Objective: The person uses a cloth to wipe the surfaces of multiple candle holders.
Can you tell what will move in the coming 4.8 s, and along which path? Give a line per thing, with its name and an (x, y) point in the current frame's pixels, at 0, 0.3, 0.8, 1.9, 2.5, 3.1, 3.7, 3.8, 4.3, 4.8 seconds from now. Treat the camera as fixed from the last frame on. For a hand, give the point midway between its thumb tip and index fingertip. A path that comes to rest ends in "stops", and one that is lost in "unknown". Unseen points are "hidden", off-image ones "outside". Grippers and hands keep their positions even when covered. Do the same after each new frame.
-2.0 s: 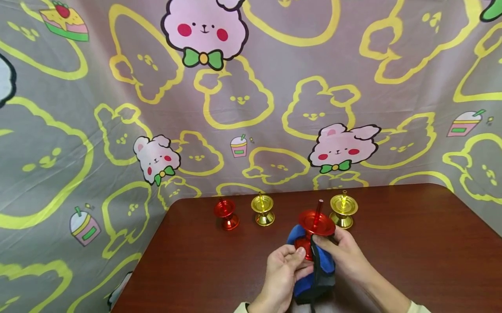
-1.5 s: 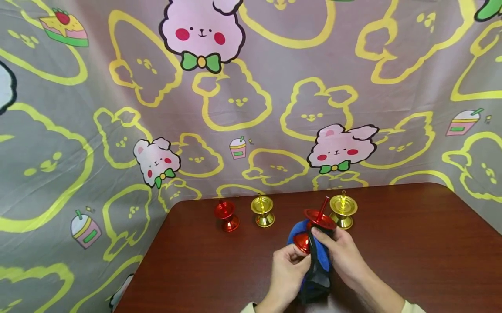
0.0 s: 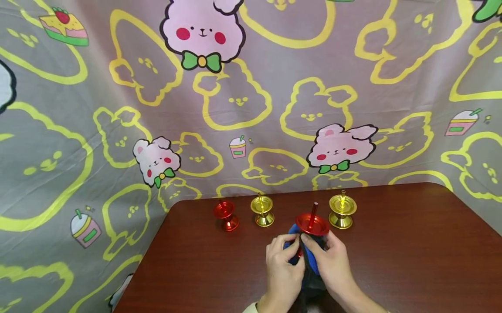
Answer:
red candle holder: (311, 233) (311, 232) (309, 237) (309, 233) (304, 243) (299, 236) (300, 222) (300, 219) (298, 208) (300, 204)
blue cloth with dark trim: (310, 263) (308, 271) (310, 276) (308, 273) (308, 279) (312, 272) (355, 268) (369, 270) (387, 274) (390, 274)
left hand: (307, 243) (299, 243) (305, 251) (297, 236) (302, 230) (294, 220) (298, 212) (299, 210) (299, 200) (302, 198)
right hand: (304, 231) (312, 230) (308, 238) (304, 234) (294, 245) (305, 237) (368, 238) (380, 241) (424, 251) unknown

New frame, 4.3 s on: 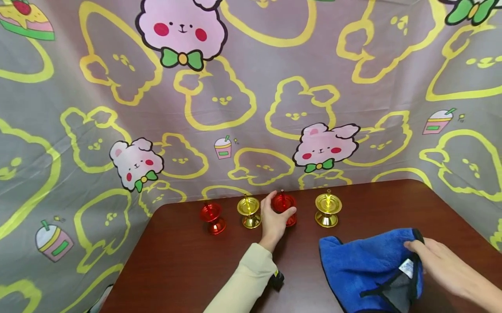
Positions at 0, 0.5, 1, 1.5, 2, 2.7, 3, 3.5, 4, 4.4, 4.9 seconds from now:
gold candle holder: (327, 210) (327, 210) (327, 210) (327, 210) (327, 210) (327, 211) (323, 218) (312, 240) (307, 250) (306, 258) (311, 259)
blue cloth with dark trim: (372, 270) (374, 270) (376, 270) (380, 270) (398, 262) (395, 264) (381, 260) (355, 253) (326, 244) stops
left hand: (286, 200) (289, 198) (289, 201) (297, 219) (323, 214) (330, 215) (327, 219) (318, 240) (315, 252) (313, 258) (320, 259)

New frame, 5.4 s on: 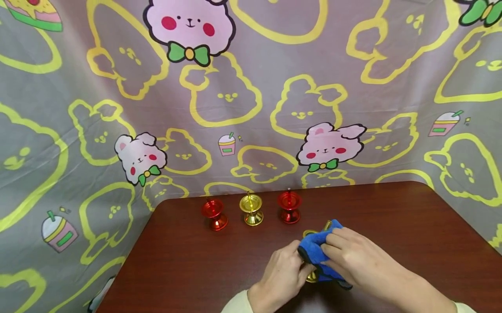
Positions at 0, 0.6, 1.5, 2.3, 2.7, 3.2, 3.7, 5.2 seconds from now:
gold candle holder: (314, 258) (314, 258) (318, 276) (319, 279) (316, 272) (315, 262) (281, 254) (307, 230)
blue cloth with dark trim: (322, 252) (329, 249) (314, 248) (310, 252) (326, 255) (337, 259) (345, 227) (323, 245)
left hand: (316, 262) (321, 257) (322, 276) (322, 281) (322, 281) (318, 272) (287, 260) (304, 233)
right hand: (322, 260) (330, 255) (319, 249) (323, 260) (323, 256) (330, 249) (355, 211) (316, 226)

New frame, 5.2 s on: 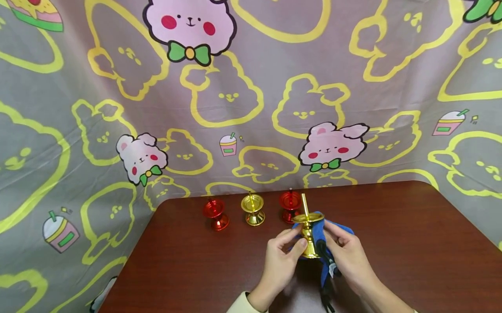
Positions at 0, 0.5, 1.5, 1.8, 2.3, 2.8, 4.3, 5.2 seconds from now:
gold candle holder: (309, 230) (310, 234) (320, 228) (319, 230) (318, 225) (319, 225) (320, 225) (312, 235)
blue cloth with dark trim: (325, 246) (325, 246) (313, 244) (305, 241) (304, 238) (303, 237) (301, 237) (308, 242)
left hand: (306, 233) (307, 237) (311, 250) (315, 255) (314, 252) (318, 246) (317, 245) (319, 252)

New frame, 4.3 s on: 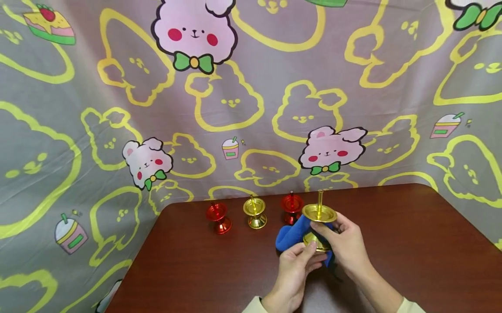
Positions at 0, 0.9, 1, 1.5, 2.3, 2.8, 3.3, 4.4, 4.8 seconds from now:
gold candle holder: (318, 224) (310, 234) (309, 234) (310, 229) (300, 222) (308, 224) (311, 223) (309, 223) (306, 224)
blue cloth with dark trim: (300, 237) (306, 241) (304, 239) (310, 239) (309, 242) (308, 240) (312, 252) (298, 239) (296, 240)
left hand: (315, 244) (317, 251) (318, 251) (312, 251) (301, 232) (308, 236) (303, 238) (309, 236) (307, 237)
right hand: (315, 217) (310, 226) (309, 226) (305, 226) (306, 219) (308, 220) (317, 220) (315, 217) (309, 221)

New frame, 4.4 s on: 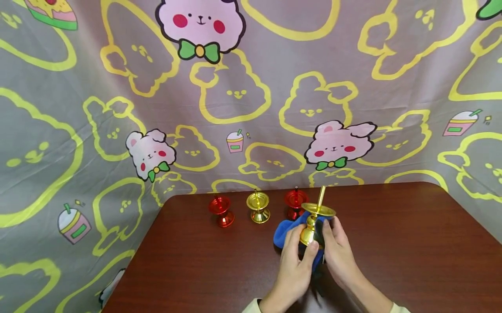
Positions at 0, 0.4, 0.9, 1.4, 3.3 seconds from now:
gold candle holder: (315, 221) (311, 222) (313, 224) (310, 223) (334, 205)
left hand: (314, 234) (312, 235) (312, 241) (316, 237) (337, 211)
right hand: (320, 215) (314, 218) (314, 222) (313, 223) unknown

